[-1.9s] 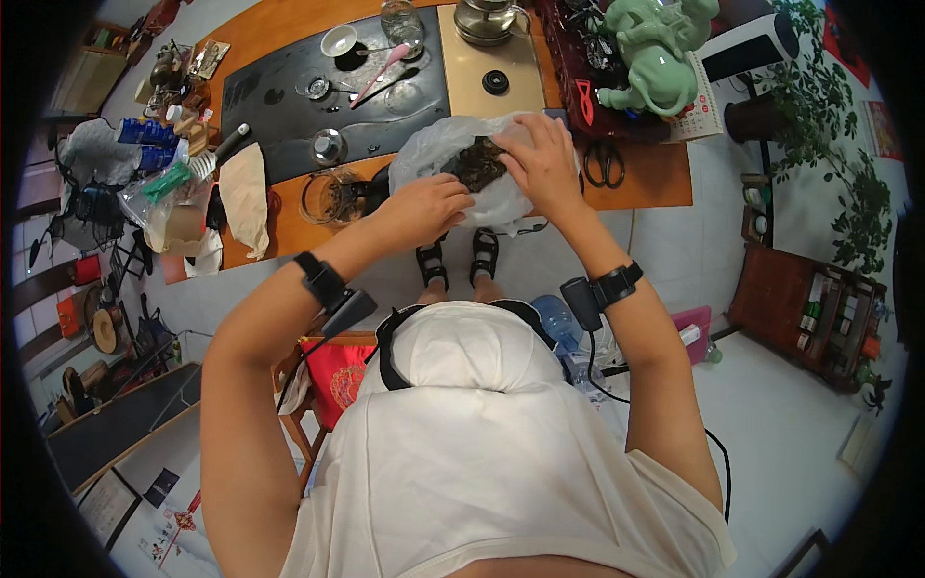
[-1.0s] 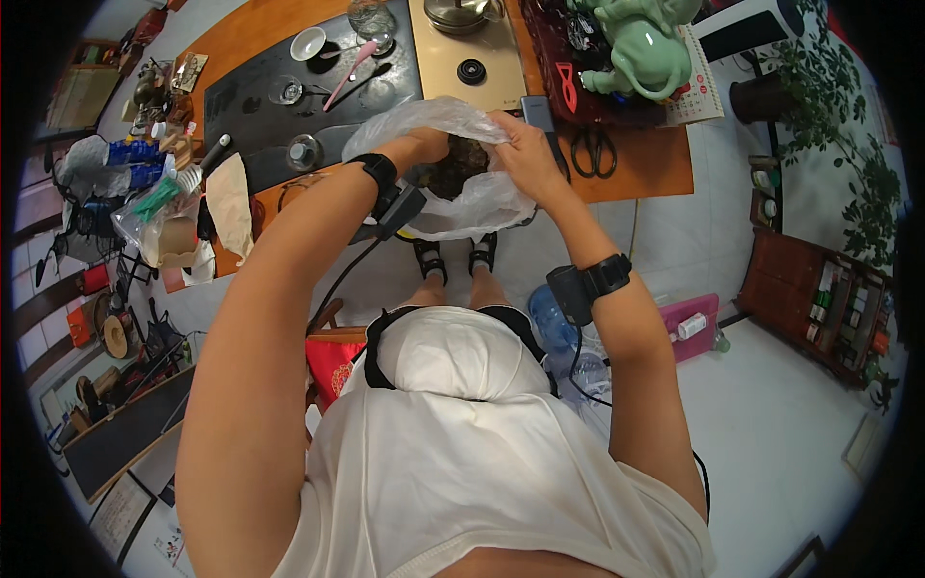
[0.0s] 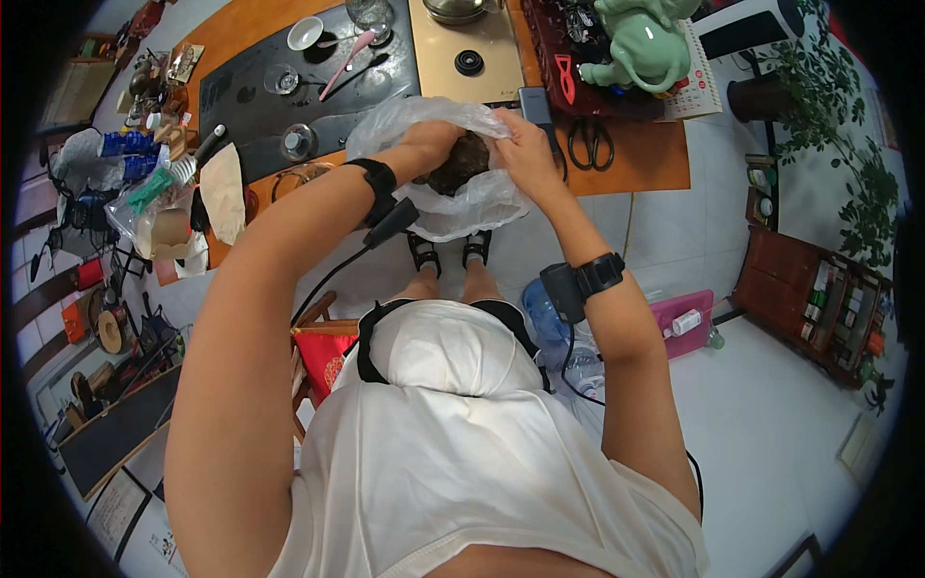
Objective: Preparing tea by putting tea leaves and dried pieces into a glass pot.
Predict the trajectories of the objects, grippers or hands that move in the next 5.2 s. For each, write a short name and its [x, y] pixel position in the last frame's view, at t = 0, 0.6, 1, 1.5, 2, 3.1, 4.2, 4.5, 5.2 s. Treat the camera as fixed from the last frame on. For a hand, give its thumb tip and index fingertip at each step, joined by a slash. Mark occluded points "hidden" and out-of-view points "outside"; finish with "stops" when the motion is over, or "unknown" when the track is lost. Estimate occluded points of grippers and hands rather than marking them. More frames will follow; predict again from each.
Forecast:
translucent plastic bag of tea: [449, 172] [442, 169] [441, 168] [441, 166] [449, 165] [448, 170] [437, 192] [443, 192] [505, 199]
clump of dried tea leaves: hidden [436, 160] [437, 170] [294, 184] [310, 184] [301, 194] stops
left hand: [449, 142]/[455, 132] [447, 173]/[454, 159] [445, 182]/[445, 162] [307, 185]/[307, 164] [305, 196]/[304, 169] [284, 177]/[283, 173] [381, 167]/[386, 131] [369, 152]/[378, 118] [492, 145]/[500, 101]
right hand: [496, 135]/[487, 114] [490, 136]/[481, 116] [499, 139]/[488, 117] [507, 138]/[486, 118] [510, 137]/[500, 125] [514, 150]/[512, 128] [500, 151]/[490, 135] [505, 219]/[527, 145] [556, 179]/[552, 128]

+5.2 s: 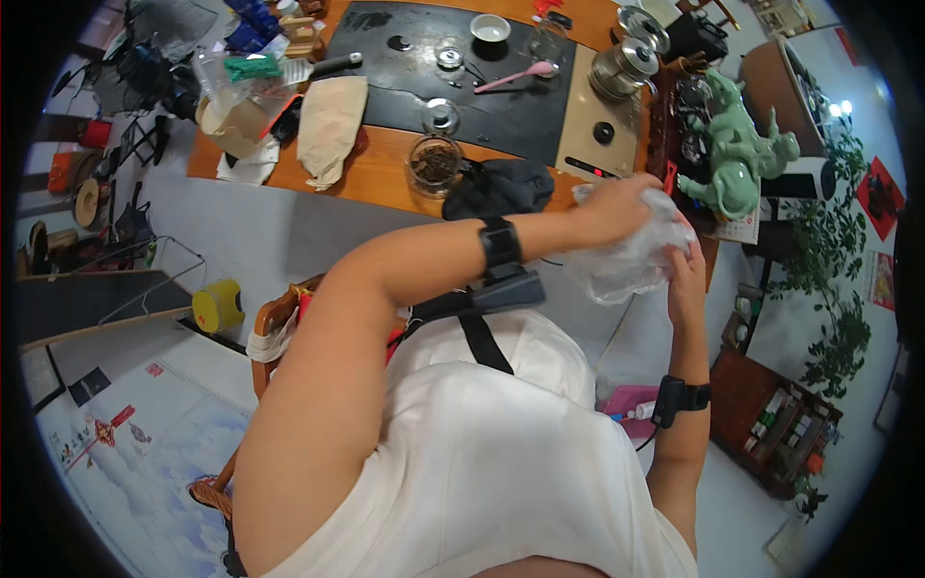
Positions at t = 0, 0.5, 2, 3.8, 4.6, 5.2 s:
translucent plastic bag of tea: [627, 249] [606, 236] [598, 226] [587, 220] [639, 226] [697, 261]
left hand: [643, 208]/[657, 181] [598, 223]/[616, 203] [586, 231]/[588, 223] [428, 154]/[425, 146] [662, 201]/[667, 191] [668, 293]/[707, 218]
right hand: [667, 249]/[673, 214] [646, 251]/[658, 208] [646, 250]/[656, 220] [651, 242]/[660, 217] [641, 249]/[687, 190] [722, 263]/[725, 231]

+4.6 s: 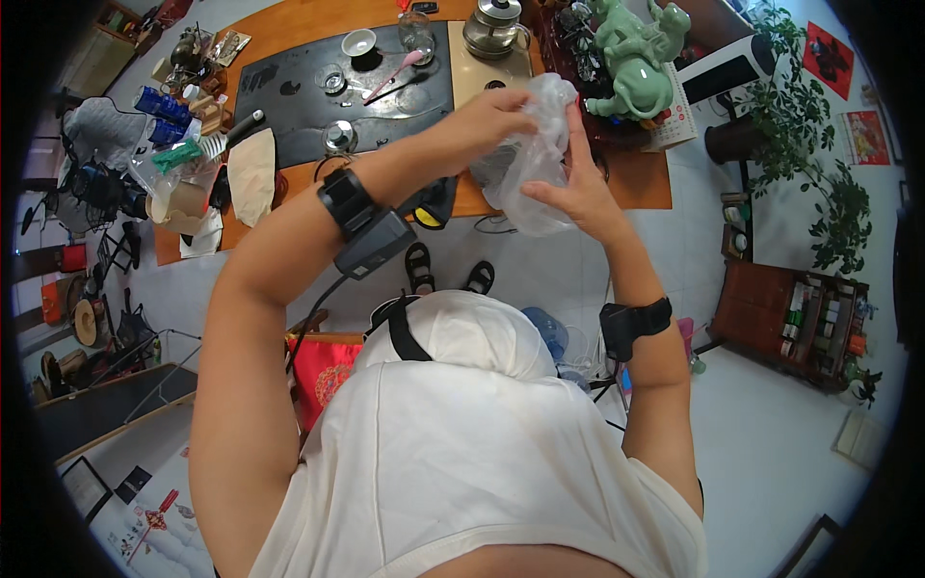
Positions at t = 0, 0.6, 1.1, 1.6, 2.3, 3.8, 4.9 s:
translucent plastic bag of tea: [526, 159] [612, 171] [665, 198] [694, 265] [672, 265] [669, 247] [693, 286]
left hand: [536, 125]/[547, 114] [592, 216]/[606, 124] [659, 196]/[658, 192] [658, 296]/[686, 214] [618, 251]/[649, 245] [665, 224]/[662, 237] [712, 291]/[703, 289]
right hand: [534, 180]/[567, 105] [639, 162]/[632, 129] [633, 250]/[662, 205] [680, 245]/[675, 231] [694, 281]/[701, 264] [668, 300]/[671, 276] [639, 338]/[649, 323]

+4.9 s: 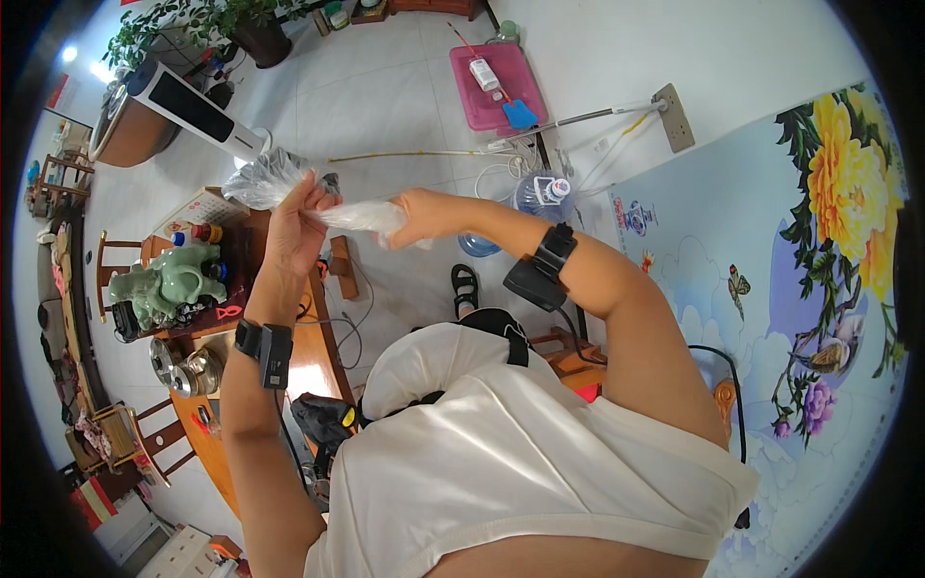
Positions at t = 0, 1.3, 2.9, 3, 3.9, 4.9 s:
translucent plastic bag of tea: [311, 199] [385, 261] [388, 240] [389, 242] [377, 221] [389, 233]
left hand: [308, 172]/[308, 186] [373, 243]/[375, 218] [366, 218]/[362, 195] [368, 221]/[367, 196] [355, 209]/[345, 189] [376, 220]/[368, 200]
right hand: [391, 243]/[379, 222] [400, 243]/[380, 227] [373, 229]/[355, 189] [376, 229]/[357, 187] [369, 198]/[343, 161] [388, 217]/[380, 198]

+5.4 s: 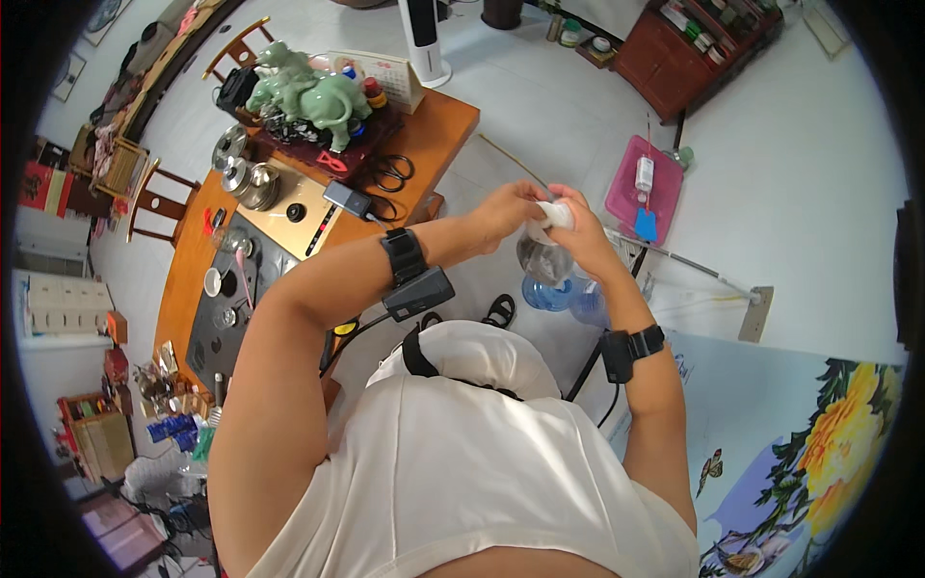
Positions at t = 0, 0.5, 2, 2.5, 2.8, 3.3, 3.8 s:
translucent plastic bag of tea: [545, 246] [528, 224] [411, 245] [505, 225] [546, 247] [615, 227] [680, 192]
left hand: [546, 213]/[547, 201] [521, 225]/[524, 219] [412, 228]/[414, 186] [500, 213]/[510, 188] [548, 234]/[561, 208] [531, 228]/[541, 187] [413, 266]/[410, 256]
right hand: [546, 232]/[547, 215] [537, 227]/[537, 188] [411, 219]/[412, 214] [526, 206]/[525, 210] [560, 226]/[564, 227] [632, 207]/[629, 215] [688, 187]/[693, 197]

